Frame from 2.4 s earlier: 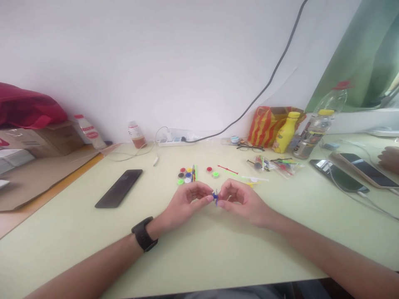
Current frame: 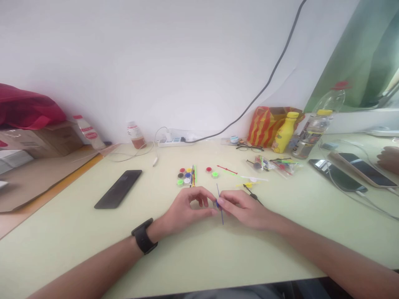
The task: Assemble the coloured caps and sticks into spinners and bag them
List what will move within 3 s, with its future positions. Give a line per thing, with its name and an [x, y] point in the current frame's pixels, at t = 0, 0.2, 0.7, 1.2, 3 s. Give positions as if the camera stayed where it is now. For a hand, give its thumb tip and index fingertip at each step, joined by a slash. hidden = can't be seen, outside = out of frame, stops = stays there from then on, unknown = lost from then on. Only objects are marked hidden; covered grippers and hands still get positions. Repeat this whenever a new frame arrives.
blue spinner: [219, 203] [222, 199] [229, 196] [241, 193] [241, 193]
left hand: [218, 213]/[216, 203] [215, 204]/[213, 195] [209, 193]/[208, 191] [212, 198]/[213, 186] unknown
right hand: [217, 202]/[230, 213] [222, 195]/[234, 207] [230, 199]/[235, 202] [229, 194]/[223, 176] [205, 177]/[188, 121]

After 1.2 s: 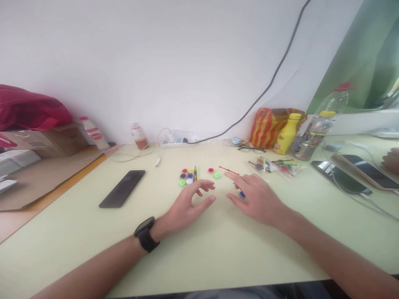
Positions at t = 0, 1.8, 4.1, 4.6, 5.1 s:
right hand: [231, 195]/[225, 177] [208, 177]/[191, 123] [195, 158]/[213, 172] [202, 171]/[193, 151] [201, 188]/[195, 154]

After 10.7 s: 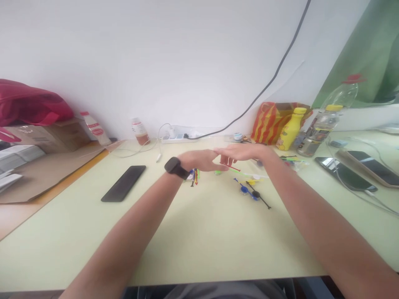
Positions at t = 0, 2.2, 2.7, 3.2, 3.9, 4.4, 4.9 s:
green cap: [219, 172] hidden hidden [267, 240] [222, 183] [221, 184] [220, 187]
green stick: [248, 174] [232, 186] [230, 187] [232, 180] [220, 184] [224, 185] [221, 187]
right hand: [217, 158]/[225, 165] [238, 191]/[239, 194] [237, 192]/[238, 195] [238, 189]/[238, 190] [230, 185]/[224, 177] [230, 187]/[229, 183] [231, 185]/[227, 181]

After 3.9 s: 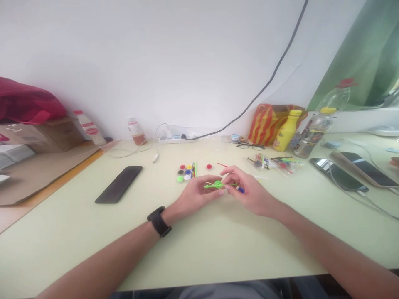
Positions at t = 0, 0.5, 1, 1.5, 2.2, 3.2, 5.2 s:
green cap: [219, 184] [219, 186] [217, 189] [218, 180] [218, 181] hidden [242, 191]
green stick: [218, 186] [221, 187] [218, 189] [221, 186] [220, 181] hidden [239, 192]
red cap: [209, 167] [209, 167] [209, 167] [209, 167] [209, 167] [209, 167] [216, 186]
red stick: [227, 166] [227, 166] [227, 166] [227, 166] [227, 166] [227, 166] [233, 172]
left hand: [227, 193]/[229, 183] [221, 193]/[225, 184] [219, 194]/[222, 189] [219, 185]/[218, 179] [219, 185]/[217, 179] [220, 193]/[220, 175] [220, 192]/[220, 187]
right hand: [227, 187]/[221, 178] [227, 189]/[227, 184] [228, 186]/[225, 183] [231, 176]/[229, 171] [229, 175]/[228, 174] [232, 192]/[235, 195] [233, 177]/[229, 177]

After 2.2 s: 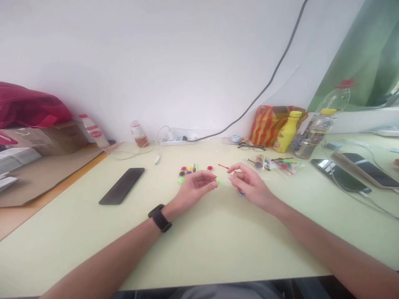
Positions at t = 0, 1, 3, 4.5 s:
green cap: [218, 181] hidden [241, 191] [241, 191]
green stick: [220, 182] hidden [240, 193] [240, 193]
red cap: [210, 168] [210, 168] [216, 187] [218, 185]
red stick: [228, 168] [228, 168] [233, 173] [223, 185]
left hand: [219, 185]/[218, 180] [220, 194]/[221, 176] [221, 192]/[220, 188] [223, 191]/[224, 186]
right hand: [229, 175]/[228, 175] [233, 192]/[236, 195] [234, 178]/[230, 178] [227, 188]/[223, 187]

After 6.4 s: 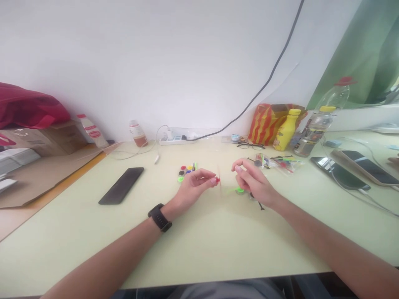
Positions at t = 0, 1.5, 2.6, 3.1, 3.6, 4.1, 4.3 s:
blue spinner: hidden [248, 189] [233, 203] [228, 204] stops
green cap: [239, 191] [239, 191] [218, 204] [214, 208] stops
green stick: [238, 191] [238, 191] [220, 205] [217, 207] stops
red cap: [218, 179] [216, 192] [211, 197] [209, 199] stops
red stick: [220, 180] [219, 192] [215, 200] [210, 200] [206, 199] stops
black spinner: [254, 195] [254, 195] [236, 202] stops
yellow spinner: hidden hidden [225, 200] [219, 201] stops
white spinner: hidden [252, 177] [232, 196] stops
clear plastic bag: hidden [218, 154] [218, 154] [220, 152] [222, 151] [217, 199] [218, 204]
left hand: [218, 181]/[216, 179] [219, 194]/[221, 190] [228, 208]/[227, 199] [227, 210]/[225, 199] [211, 178]/[212, 166] [214, 172]/[211, 168] [210, 172]/[209, 177]
right hand: [236, 168]/[235, 174] [245, 181]/[250, 180] [242, 213]/[234, 199] [224, 166]/[222, 162] [231, 145]/[229, 144] [228, 169]/[228, 166] [227, 170]/[227, 167]

